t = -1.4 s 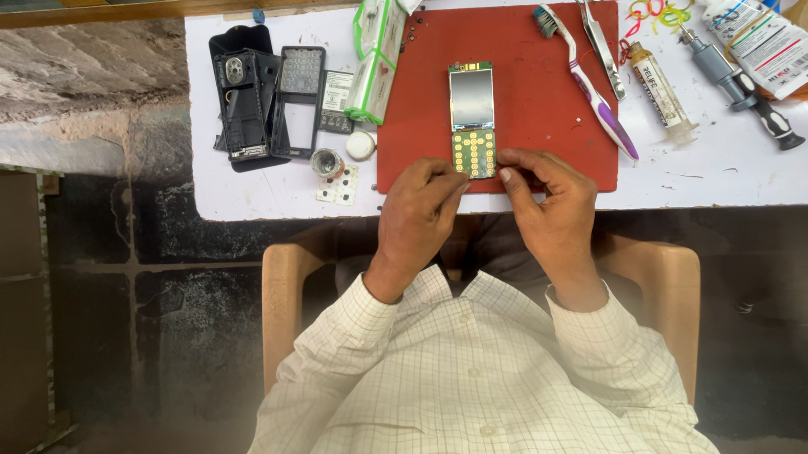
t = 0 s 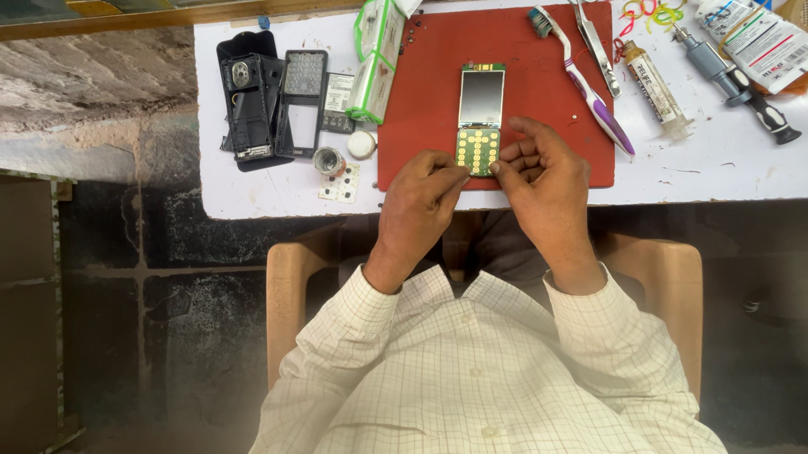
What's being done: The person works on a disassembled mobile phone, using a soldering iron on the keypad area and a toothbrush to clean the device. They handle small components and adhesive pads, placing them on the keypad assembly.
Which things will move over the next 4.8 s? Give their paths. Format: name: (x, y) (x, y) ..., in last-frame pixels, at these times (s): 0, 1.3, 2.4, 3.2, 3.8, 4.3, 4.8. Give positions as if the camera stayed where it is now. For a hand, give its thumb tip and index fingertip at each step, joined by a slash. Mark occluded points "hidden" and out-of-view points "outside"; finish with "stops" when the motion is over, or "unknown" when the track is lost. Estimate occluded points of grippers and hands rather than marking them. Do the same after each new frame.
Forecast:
right hand: (497, 165)/(509, 124) (486, 178)/(483, 181) (491, 172)/(485, 174) (503, 168)/(490, 142) (513, 164)/(504, 144) stops

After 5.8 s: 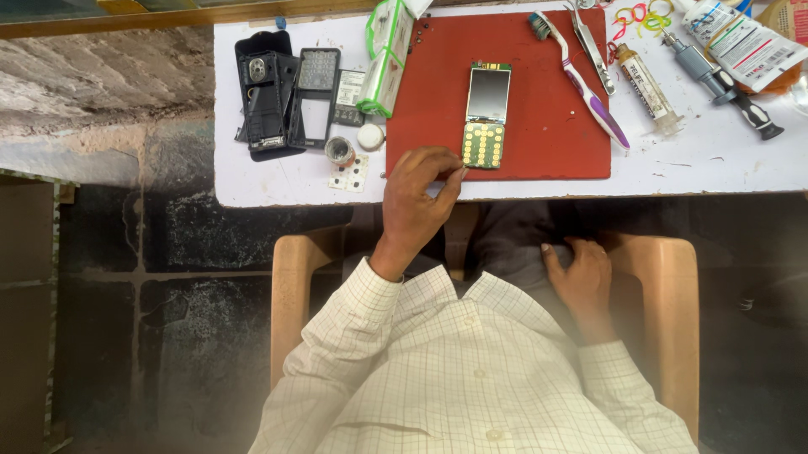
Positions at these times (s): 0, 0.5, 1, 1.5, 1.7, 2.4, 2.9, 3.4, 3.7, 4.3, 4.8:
green phone circuit board with screen and keypad contacts: (486, 116) (486, 116) (486, 116) (486, 116) (486, 116) (486, 116) (486, 116) (487, 117) (486, 118) (493, 102) (490, 83)
left hand: (463, 171)/(459, 166) (461, 171)/(459, 167) (468, 178)/(466, 176) (469, 183)/(467, 178) (469, 184)/(468, 180) (466, 185)/(468, 179) (468, 182)/(468, 178) (464, 178)/(463, 171) (462, 163)/(460, 156) (465, 153)/(467, 143) (464, 132)/(467, 122)
right hand: (546, 248)/(565, 240) (555, 271)/(561, 283) (567, 264)/(569, 262) (567, 231)/(573, 227) (567, 236)/(570, 231) (516, 239)/(518, 227) (489, 184)/(489, 166) (489, 182)/(489, 162) (498, 165)/(514, 120) (494, 140)/(519, 81) (499, 110)/(498, 76)

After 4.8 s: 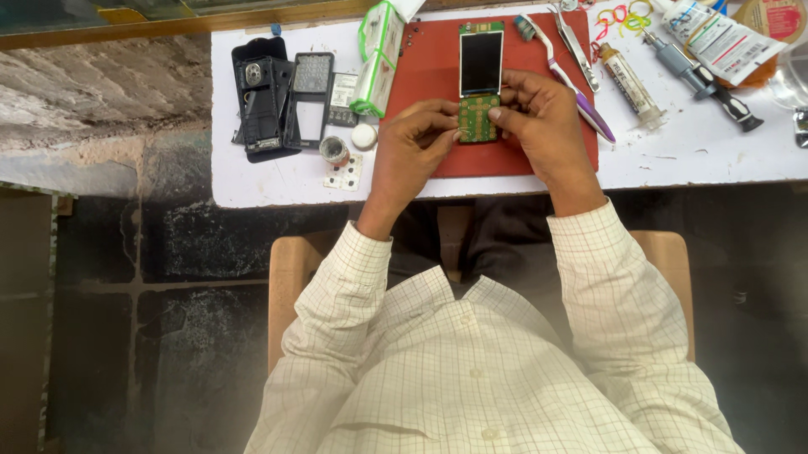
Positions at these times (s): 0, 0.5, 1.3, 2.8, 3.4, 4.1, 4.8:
right hand: (491, 112)/(489, 79) (489, 102)/(487, 66) (491, 95)/(491, 59) stops

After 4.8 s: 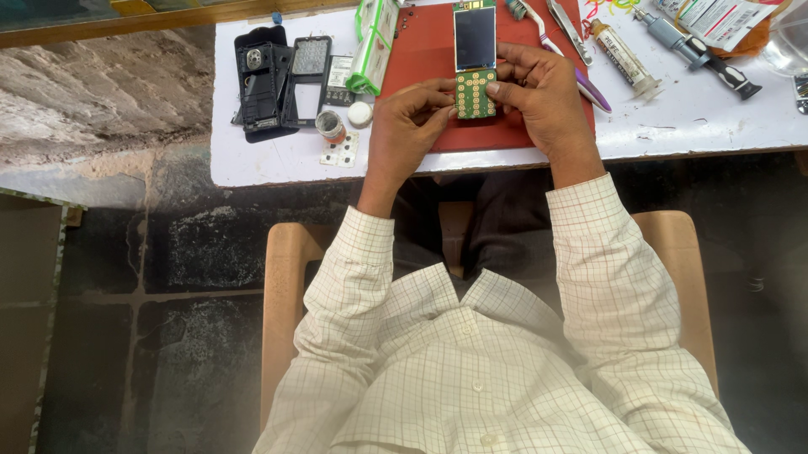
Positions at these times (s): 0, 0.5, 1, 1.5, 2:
left hand: (453, 110)/(455, 101) (452, 109)/(453, 101) (450, 105)/(448, 100) (436, 99)/(433, 93) (304, 76)/(298, 75)

